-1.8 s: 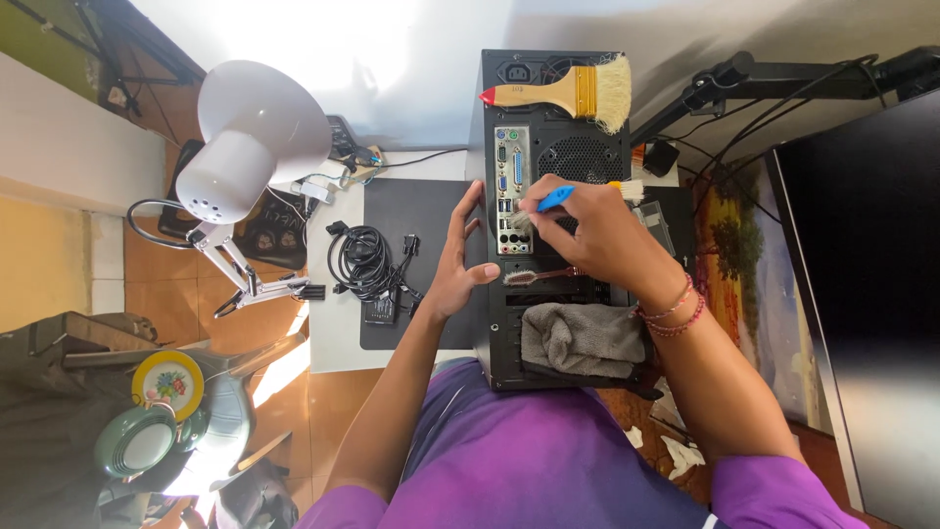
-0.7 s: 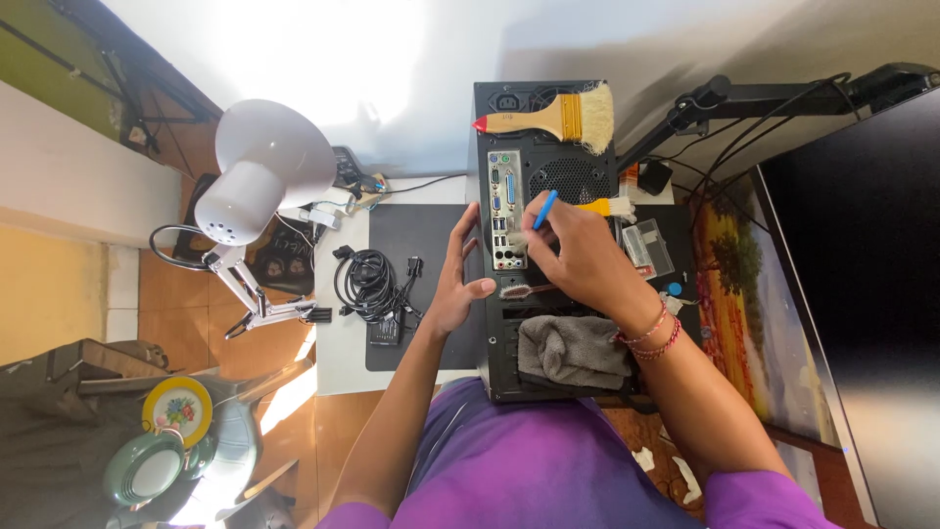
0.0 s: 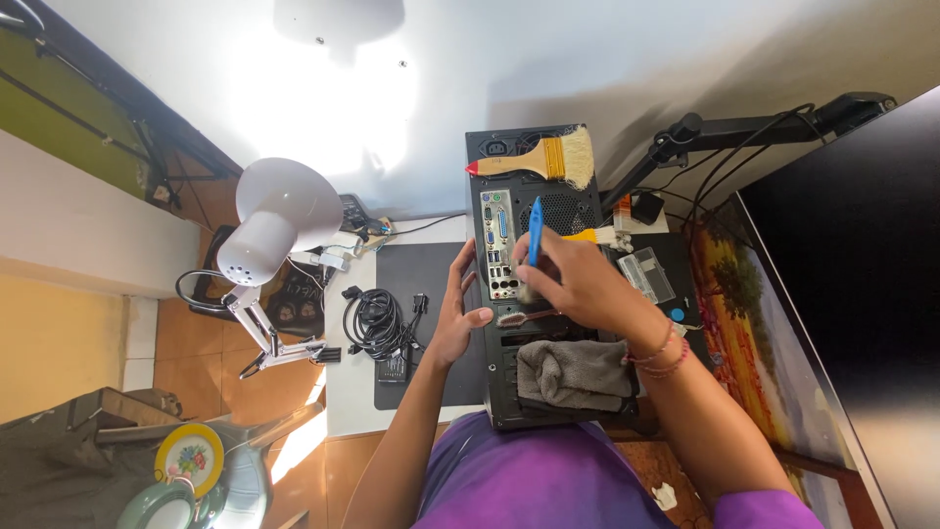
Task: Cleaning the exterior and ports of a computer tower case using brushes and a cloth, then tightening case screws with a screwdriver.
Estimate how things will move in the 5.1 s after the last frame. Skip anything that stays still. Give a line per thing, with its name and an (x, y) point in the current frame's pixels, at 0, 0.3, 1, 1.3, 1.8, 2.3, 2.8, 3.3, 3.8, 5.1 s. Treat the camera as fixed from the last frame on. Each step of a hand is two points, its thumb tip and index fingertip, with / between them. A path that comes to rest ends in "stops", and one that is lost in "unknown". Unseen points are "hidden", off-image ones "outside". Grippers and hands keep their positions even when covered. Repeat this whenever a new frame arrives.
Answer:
blue-handled brush: (533, 247) (535, 334) (556, 325) stops
small yellow brush: (580, 237) (580, 237) (547, 236) (526, 207) (507, 195) (527, 195) (533, 206) (526, 211) (522, 221) (525, 231)
right hand: (521, 272)/(524, 258) (555, 343)/(543, 326) (559, 245)/(562, 239) (546, 230)/(554, 220) (519, 234)/(516, 224) (538, 226)/(531, 219) (528, 237)/(529, 226) (526, 237)/(526, 231) (529, 243)/(527, 233) (531, 252)/(529, 245)

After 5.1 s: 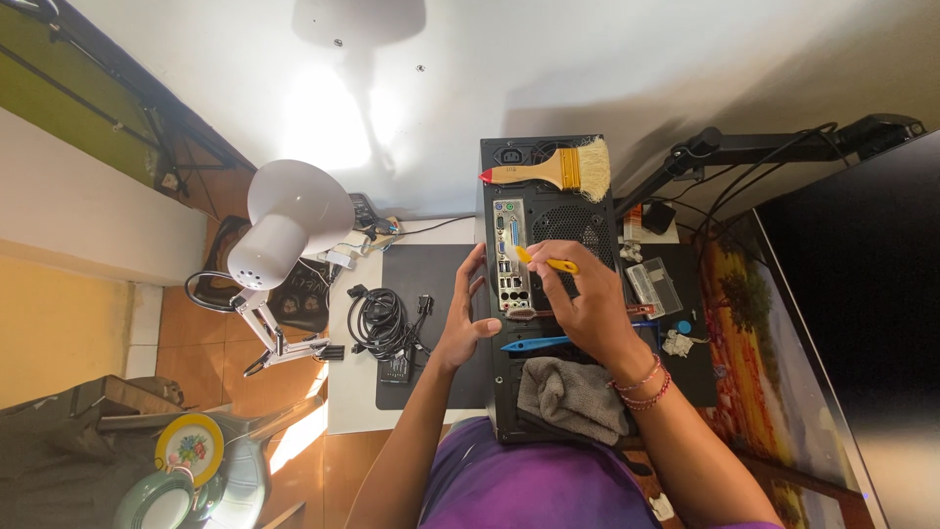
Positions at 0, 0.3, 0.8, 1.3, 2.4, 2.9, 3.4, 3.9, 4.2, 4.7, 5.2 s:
small yellow brush: (540, 259) (543, 257) (558, 248) (548, 254) (525, 228) (529, 223) (525, 221) (521, 225) (519, 229) (523, 225) (514, 229)
right hand: (540, 266)/(539, 258) (544, 262)/(542, 255) (559, 250)/(554, 245) (547, 252)/(547, 248) (523, 231)/(519, 226) (526, 223)/(525, 214) (519, 220)/(522, 213) (515, 224)/(516, 206) (519, 224)/(515, 215) (521, 220)/(518, 212) (508, 229)/(510, 225)

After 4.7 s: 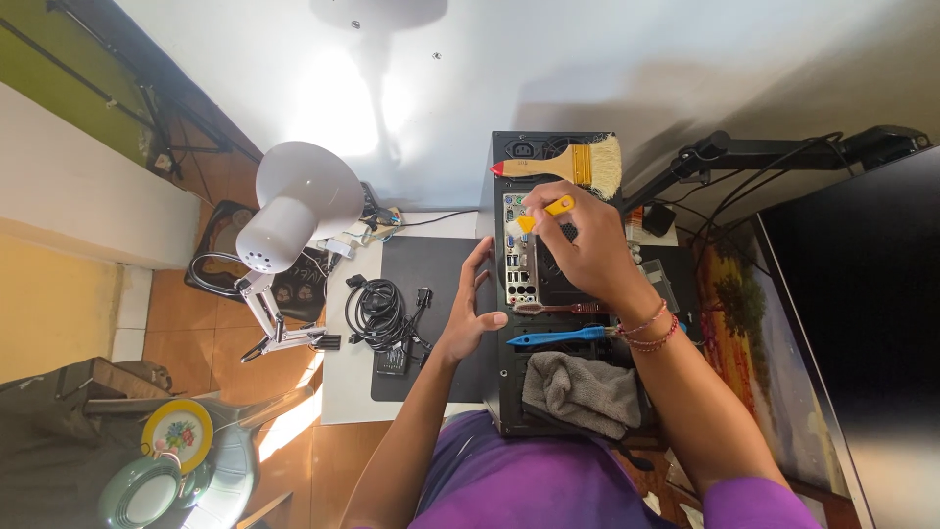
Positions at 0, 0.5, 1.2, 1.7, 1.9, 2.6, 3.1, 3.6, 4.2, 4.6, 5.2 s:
small yellow brush: (539, 216) (530, 220) (537, 220) (546, 189) (539, 190) (527, 186) (546, 195) (554, 207) (537, 203) (532, 187) (538, 188)
right hand: (538, 211)/(534, 202) (524, 219)/(525, 215) (534, 215)/(535, 210) (541, 184)/(541, 183) (534, 187)/(535, 186) (528, 186)/(520, 181) (541, 193)/(539, 193) (550, 199)/(545, 201) (531, 196)/(532, 196) (530, 184)/(527, 178) (538, 184)/(535, 183)

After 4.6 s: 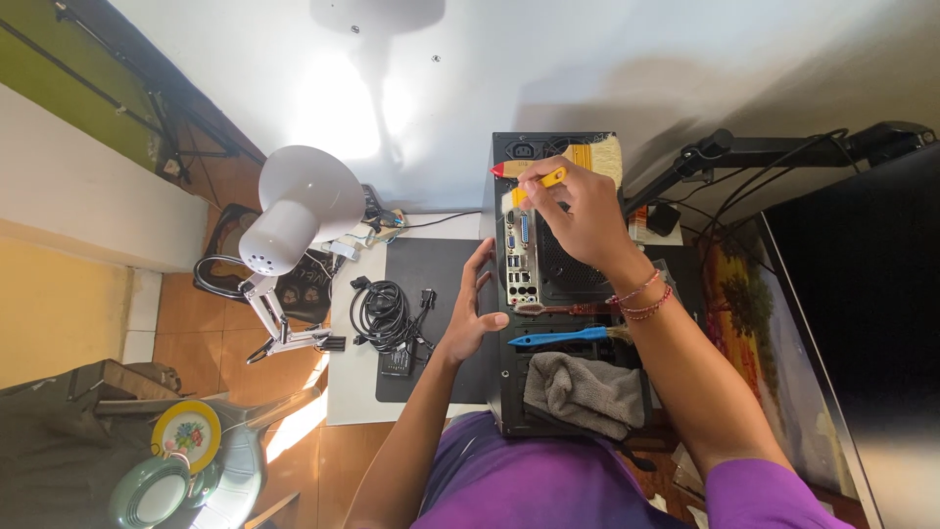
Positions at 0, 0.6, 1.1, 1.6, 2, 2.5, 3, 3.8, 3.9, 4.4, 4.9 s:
small yellow brush: (533, 188) (539, 189) (536, 180) (553, 179) (552, 226) (549, 240) (564, 206) (578, 200) (599, 208) (605, 279) (645, 355)
red toothbrush: (571, 309) (571, 309) (571, 309) (571, 309) (571, 309) (571, 309) (571, 309) (571, 309) (571, 309) (578, 277) (619, 331)
left hand: (505, 316)/(489, 241) (506, 317)/(488, 240) (507, 317)/(487, 240) (504, 317)/(487, 240) (503, 314)/(487, 240) (502, 311)/(486, 238) (499, 308)/(484, 237) (498, 305)/(484, 236) (499, 306)/(485, 236) (502, 306)/(486, 235) (554, 334)/(567, 310)
right hand: (531, 185)/(528, 180) (539, 185)/(536, 184) (534, 175)/(529, 173) (549, 171)/(542, 163) (551, 215)/(540, 213) (546, 241)/(537, 244) (566, 200)/(556, 201) (581, 187)/(567, 177) (585, 208)/(567, 203) (585, 289)/(594, 276) (602, 404)/(612, 341)

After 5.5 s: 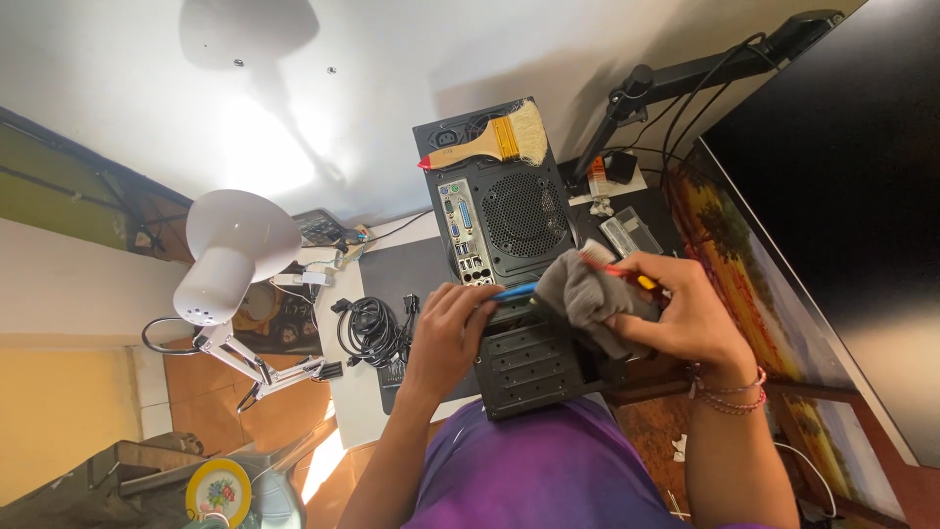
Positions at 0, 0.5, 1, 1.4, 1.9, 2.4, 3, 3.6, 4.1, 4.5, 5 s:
blue-handled brush: (519, 291) (472, 262) (434, 208) (455, 190) (490, 180) (475, 185) (460, 193) stops
small yellow brush: (645, 281) (586, 230) (560, 158) (554, 149) (514, 159) (477, 168) (488, 178) stops
red toothbrush: (617, 270) (559, 224) (484, 176) (482, 175) hidden hidden (543, 180) stops
grey cloth: (592, 301) (564, 350) (564, 350) (564, 350) (564, 350) (564, 350) (545, 346) (466, 285) (472, 296) (475, 268) (474, 257)
left hand: (493, 304)/(497, 289) (455, 281)/(458, 270) (414, 221)/(416, 212) (431, 199)/(434, 187) (468, 187)/(469, 170) (464, 194)/(453, 178) (461, 295)/(418, 248) (470, 311)/(429, 256) stops
right hand: (610, 319)/(608, 286) (570, 242)/(553, 228) (505, 186)/(478, 166) (510, 186)/(483, 159) (507, 160)/(473, 129) (476, 174)/(465, 170) (561, 393)/(513, 323) (483, 289)/(460, 266) (473, 316)/(466, 286) (478, 287)/(462, 256) (472, 275)/(463, 245)

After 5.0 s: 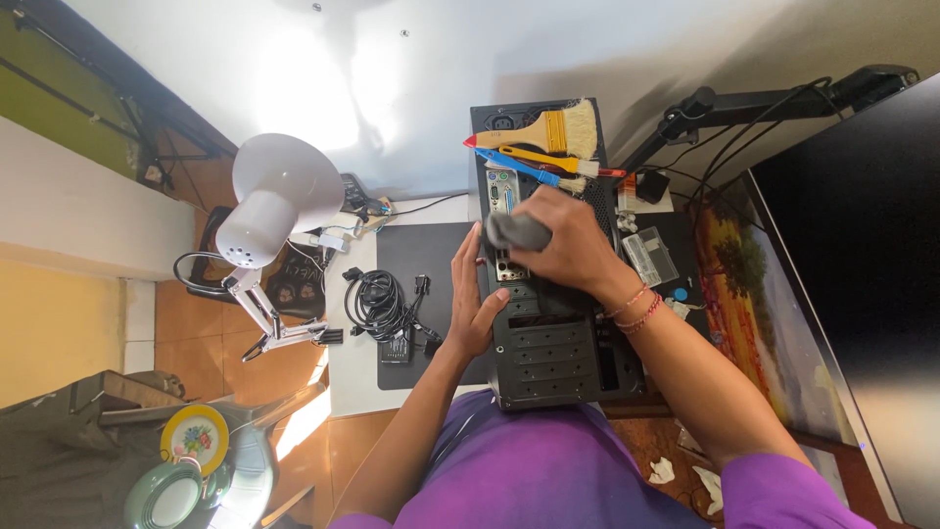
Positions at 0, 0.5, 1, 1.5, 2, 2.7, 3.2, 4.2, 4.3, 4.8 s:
grey cloth: (519, 232) (505, 180) (520, 204) (548, 228) (559, 257) (553, 190) (553, 207) (584, 234) (594, 226) (605, 231)
right hand: (512, 250)/(510, 218) (510, 199)/(509, 160) (518, 223)/(525, 185) (534, 248)/(547, 206) (564, 274)/(545, 247) (558, 204)/(554, 167) (552, 224)/(547, 192) (588, 252)/(567, 216) (592, 246)/(578, 207) (607, 251)/(598, 220)

